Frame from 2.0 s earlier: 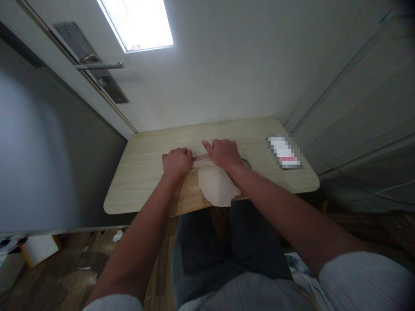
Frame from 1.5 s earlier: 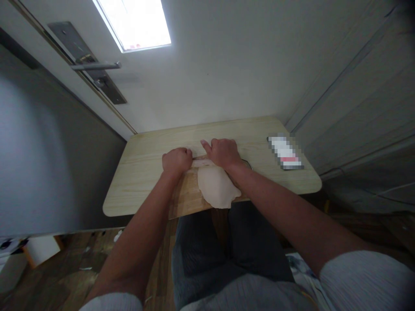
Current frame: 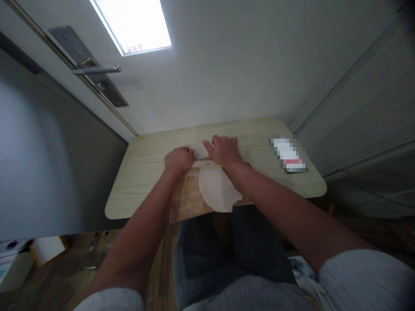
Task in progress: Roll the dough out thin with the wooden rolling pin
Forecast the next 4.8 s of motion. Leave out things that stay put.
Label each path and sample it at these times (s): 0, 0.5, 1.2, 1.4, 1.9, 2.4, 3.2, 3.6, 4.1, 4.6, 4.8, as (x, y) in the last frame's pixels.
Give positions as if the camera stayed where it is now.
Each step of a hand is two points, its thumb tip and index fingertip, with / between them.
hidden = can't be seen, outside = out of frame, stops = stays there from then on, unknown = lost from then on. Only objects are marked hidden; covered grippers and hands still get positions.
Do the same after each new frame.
wooden rolling pin: (204, 163) (205, 166) (204, 169) (204, 171) (203, 174) (201, 179) (195, 186) (230, 156) (237, 157) (235, 157) (222, 160)
left hand: (191, 151)/(189, 156) (192, 153)/(190, 153) (192, 161)/(191, 159) (192, 163)/(191, 162) (192, 168)/(191, 165) (189, 175)/(185, 164) (183, 189)/(185, 179) (206, 173)/(199, 156) (211, 171)/(210, 171) (196, 172)/(195, 173) (199, 180)/(199, 178)
right hand: (204, 141)/(214, 144) (208, 144)/(217, 144) (206, 155)/(217, 147) (205, 158)/(216, 148) (203, 166)/(214, 152) (200, 175)/(213, 160) (206, 199)/(209, 185) (235, 173)/(235, 173) (239, 173)/(238, 174) (239, 173)/(238, 172) (229, 175)/(231, 171)

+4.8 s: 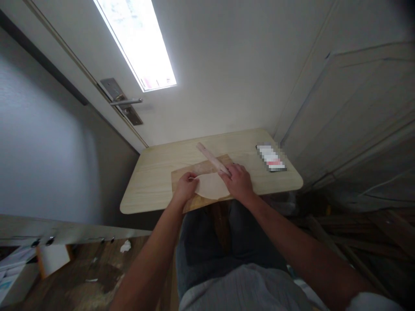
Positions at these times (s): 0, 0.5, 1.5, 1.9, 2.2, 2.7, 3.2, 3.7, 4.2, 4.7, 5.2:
wooden rolling pin: (215, 162) (203, 167) (198, 185) (205, 185) (205, 184) (206, 181) (205, 180) (204, 179) (207, 186) (211, 184) (208, 184)
left hand: (197, 179)/(197, 178) (191, 183)/(192, 183) (187, 193)/(188, 183) (190, 193)/(194, 185) (195, 191)/(195, 184) (193, 181)/(192, 175) (192, 175)/(192, 169) (191, 175)/(192, 170) (205, 197)/(198, 189) (206, 203)/(201, 181) (193, 191)/(192, 178)
right hand: (221, 173)/(223, 170) (211, 176)/(214, 172) (208, 187)/(207, 181) (218, 162)/(220, 160) (218, 163)/(220, 160) (214, 160)/(217, 159) (209, 156)/(217, 158) (209, 153)/(217, 159) (217, 162)/(222, 169) (220, 164)/(223, 171) (222, 164)/(225, 174)

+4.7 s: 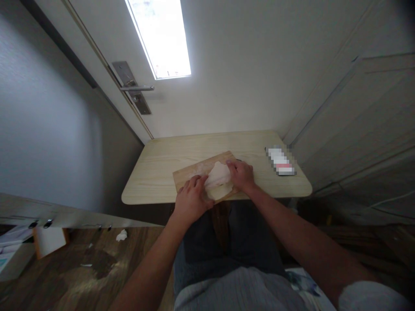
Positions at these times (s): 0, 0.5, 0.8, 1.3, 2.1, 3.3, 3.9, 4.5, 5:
wooden rolling pin: (217, 182) (214, 181) (213, 176) (209, 178) (215, 171) (213, 170) (212, 167) stops
left hand: (211, 201)/(207, 177) (198, 187)/(198, 174) (200, 186)/(198, 180) (199, 188)/(198, 182) (211, 170)/(205, 162) (207, 166)/(205, 160) (207, 163)/(204, 159) (204, 161)/(201, 160) (204, 160)/(201, 160)
right hand: (228, 162)/(229, 169) (230, 162)/(232, 173) (226, 156)/(229, 165) (219, 156)/(224, 158) (214, 157)/(217, 156) (210, 151)/(220, 155) (209, 147)/(220, 153) stops

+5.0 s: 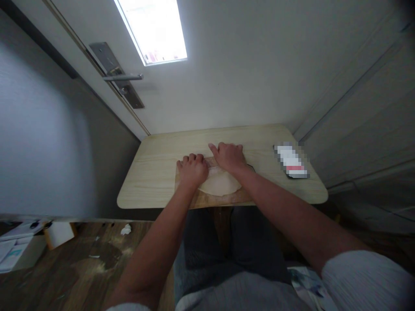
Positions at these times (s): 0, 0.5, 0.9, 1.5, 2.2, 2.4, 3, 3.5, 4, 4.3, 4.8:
left hand: (204, 161)/(201, 160) (207, 163)/(204, 161) (206, 161)/(202, 161) (203, 158)/(201, 159) (202, 156)/(200, 157) (202, 155)/(200, 157) (202, 152)/(199, 156) (201, 151)/(199, 156) (202, 154)/(200, 155) (203, 156)/(201, 156) (204, 158)/(202, 157)
right hand: (209, 145)/(219, 152) (214, 155)/(219, 156) (213, 152)/(219, 156) (209, 149)/(218, 155) (209, 146)/(216, 149) (208, 145)/(216, 149) (208, 142)/(216, 146) (209, 142)/(217, 146) (209, 145)/(217, 146) (209, 148)/(216, 145) (211, 151)/(217, 146)

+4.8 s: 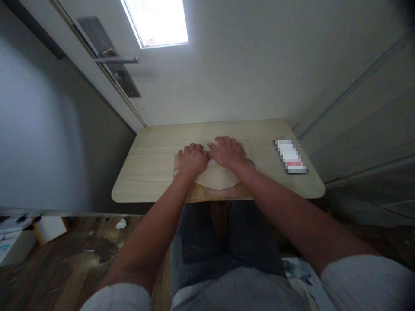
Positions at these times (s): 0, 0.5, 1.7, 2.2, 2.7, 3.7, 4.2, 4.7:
wooden rolling pin: (211, 156) (213, 160) (217, 170) (218, 177) (220, 186) (223, 191) (224, 192) (221, 194)
left hand: (204, 152)/(202, 151) (206, 156)/(204, 154) (213, 168)/(209, 157) (215, 175)/(211, 163) (216, 185)/(213, 171) (216, 201)/(217, 184) (214, 205)/(216, 188) (212, 206)/(215, 190)
right hand: (211, 144)/(217, 140) (212, 149)/(218, 141) (218, 165)/(225, 153) (220, 174)/(229, 159) (222, 185)/(232, 166) (224, 207)/(235, 184) (226, 212)/(235, 190) (229, 214)/(236, 193)

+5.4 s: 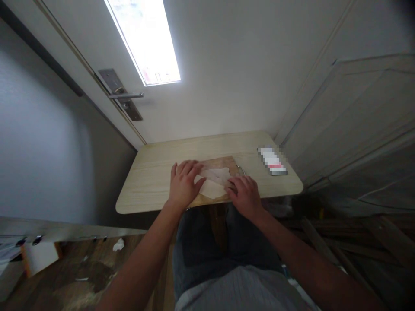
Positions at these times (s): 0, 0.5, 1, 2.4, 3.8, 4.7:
wooden rolling pin: (214, 177) (228, 167) (229, 167) (219, 165) (213, 185) (205, 177)
flat sheet of dough: (213, 182) (213, 182) (213, 186) (222, 184) stops
left hand: (202, 179)/(200, 166) (208, 172)/(199, 173) (215, 178)/(211, 178) (216, 193)/(215, 199) (201, 181)/(197, 177) (197, 178)/(198, 170)
right hand: (227, 188)/(228, 183) (237, 178)/(237, 175) (237, 180)/(238, 177) (233, 173)/(232, 172) (224, 166)/(224, 167) (214, 167)/(215, 160)

